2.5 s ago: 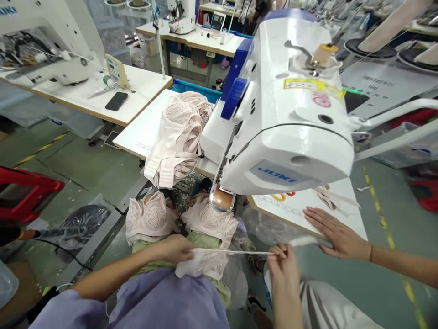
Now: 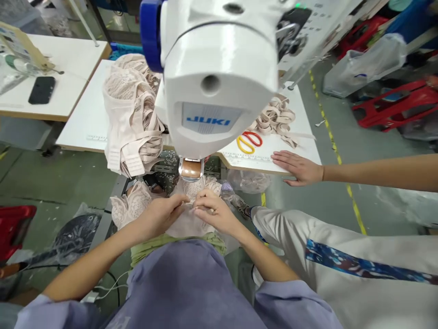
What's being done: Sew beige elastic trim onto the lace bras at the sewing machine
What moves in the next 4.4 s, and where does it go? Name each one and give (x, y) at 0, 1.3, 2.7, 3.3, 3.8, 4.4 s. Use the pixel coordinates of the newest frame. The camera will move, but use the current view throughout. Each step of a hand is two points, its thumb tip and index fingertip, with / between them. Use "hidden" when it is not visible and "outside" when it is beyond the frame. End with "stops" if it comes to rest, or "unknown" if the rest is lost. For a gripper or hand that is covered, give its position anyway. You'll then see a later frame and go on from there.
beige lace bra: (198, 208) (192, 210) (199, 203) (197, 203) (194, 194) (192, 195)
beige elastic strap: (191, 205) (188, 208) (198, 199) (195, 197) (190, 171) (191, 169)
left hand: (181, 208)/(186, 204) (188, 201)/(191, 201) (192, 199)/(193, 200) (191, 197)/(188, 202) (176, 181)/(186, 176) (170, 182)/(186, 174)
right hand: (195, 209)/(194, 211) (189, 211)/(184, 214) (200, 200)/(197, 203) (196, 201)/(193, 203) (197, 170)/(205, 180) (197, 177)/(191, 168)

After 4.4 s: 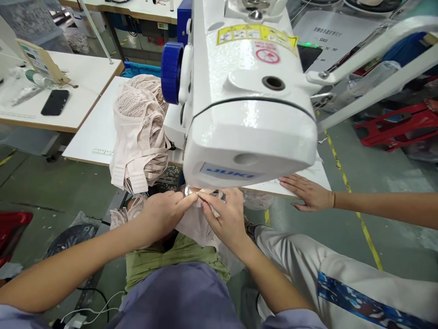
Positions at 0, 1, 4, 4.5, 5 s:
beige lace bra: (200, 222) (215, 214) (197, 233) (195, 239) (206, 232)
beige elastic strap: (200, 193) hidden (174, 222) (182, 221) (197, 224)
red and yellow scissors: (261, 169) (261, 169) (261, 169) (261, 169) (268, 156)
left hand: (177, 204)/(194, 197) (189, 204)/(196, 203) unknown
right hand: (206, 202)/(200, 193) (213, 192)/(209, 193) (181, 234)/(180, 232) (181, 224)/(179, 215) (251, 165)/(242, 161)

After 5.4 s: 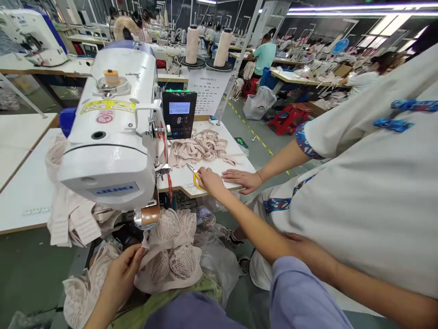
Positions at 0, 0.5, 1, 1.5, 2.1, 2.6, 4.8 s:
beige lace bra: (170, 251) (158, 263) (156, 263) (154, 254) (155, 259) (162, 258) (166, 229)
beige elastic strap: (157, 247) (141, 261) (138, 263) (136, 262) (137, 254) (142, 253) hidden
red and yellow scissors: (197, 177) (174, 274) (161, 267) (156, 263) (173, 261) (190, 181) hidden
left hand: (145, 250)/(147, 253) (140, 248)/(148, 253) (133, 254)/(140, 262) (134, 250)/(141, 256) (130, 245)/(135, 253) (133, 249)/(142, 246) (146, 225)/(148, 223)
right hand: (201, 178)/(201, 173) (183, 278)/(181, 259) (172, 269)/(167, 257) (165, 274)/(161, 255) (179, 263)/(176, 252) (195, 186)/(196, 185) unknown

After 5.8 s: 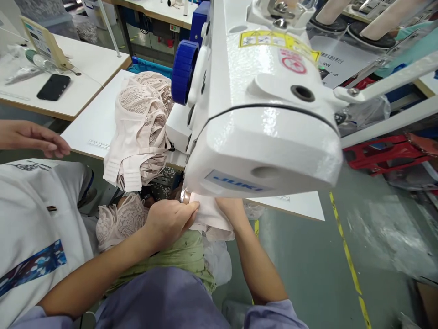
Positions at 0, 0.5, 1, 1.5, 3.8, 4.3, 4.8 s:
beige lace bra: (211, 218) (209, 215) (196, 238) (193, 232) (185, 246) (172, 250) (175, 273)
beige elastic strap: hidden hidden (194, 226) (207, 258) hidden hidden hidden
beige elastic strap: hidden hidden hidden hidden (249, 143) (234, 179) (212, 235)
left hand: (194, 209)/(195, 207) (190, 213)/(193, 208) (182, 230)/(184, 213) (182, 241)/(180, 241) (182, 239)/(169, 244) (180, 244)/(166, 252) (199, 276)/(196, 251)
right hand: (210, 185)/(207, 179) (214, 185)/(212, 186) (206, 228)/(203, 228) (190, 263)/(182, 263) (252, 140)/(251, 140) unknown

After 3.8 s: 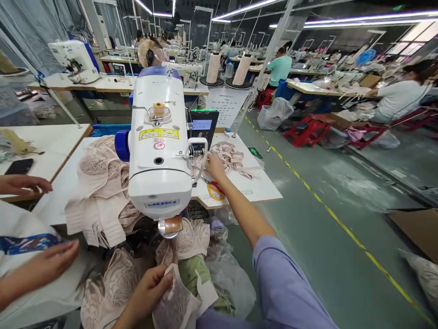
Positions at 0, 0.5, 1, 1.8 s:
beige lace bra: (179, 279) (167, 289) (173, 312) (185, 292)
beige elastic strap: (205, 164) (202, 197) (197, 255) (191, 257)
left hand: (173, 273)/(165, 286) (171, 278)/(162, 295) (191, 300)/(187, 277) (190, 274)/(180, 295)

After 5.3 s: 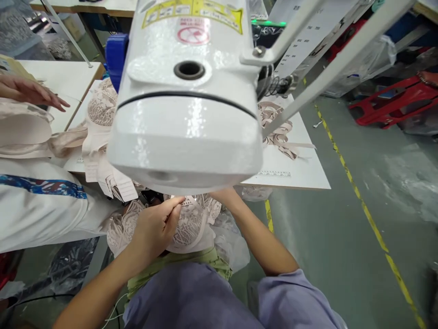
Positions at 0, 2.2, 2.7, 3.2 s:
beige lace bra: (192, 225) (200, 215) (200, 215) (188, 214)
left hand: (179, 207)/(185, 199) (193, 215)/(194, 196) (189, 214)/(190, 197) (161, 190)/(179, 194)

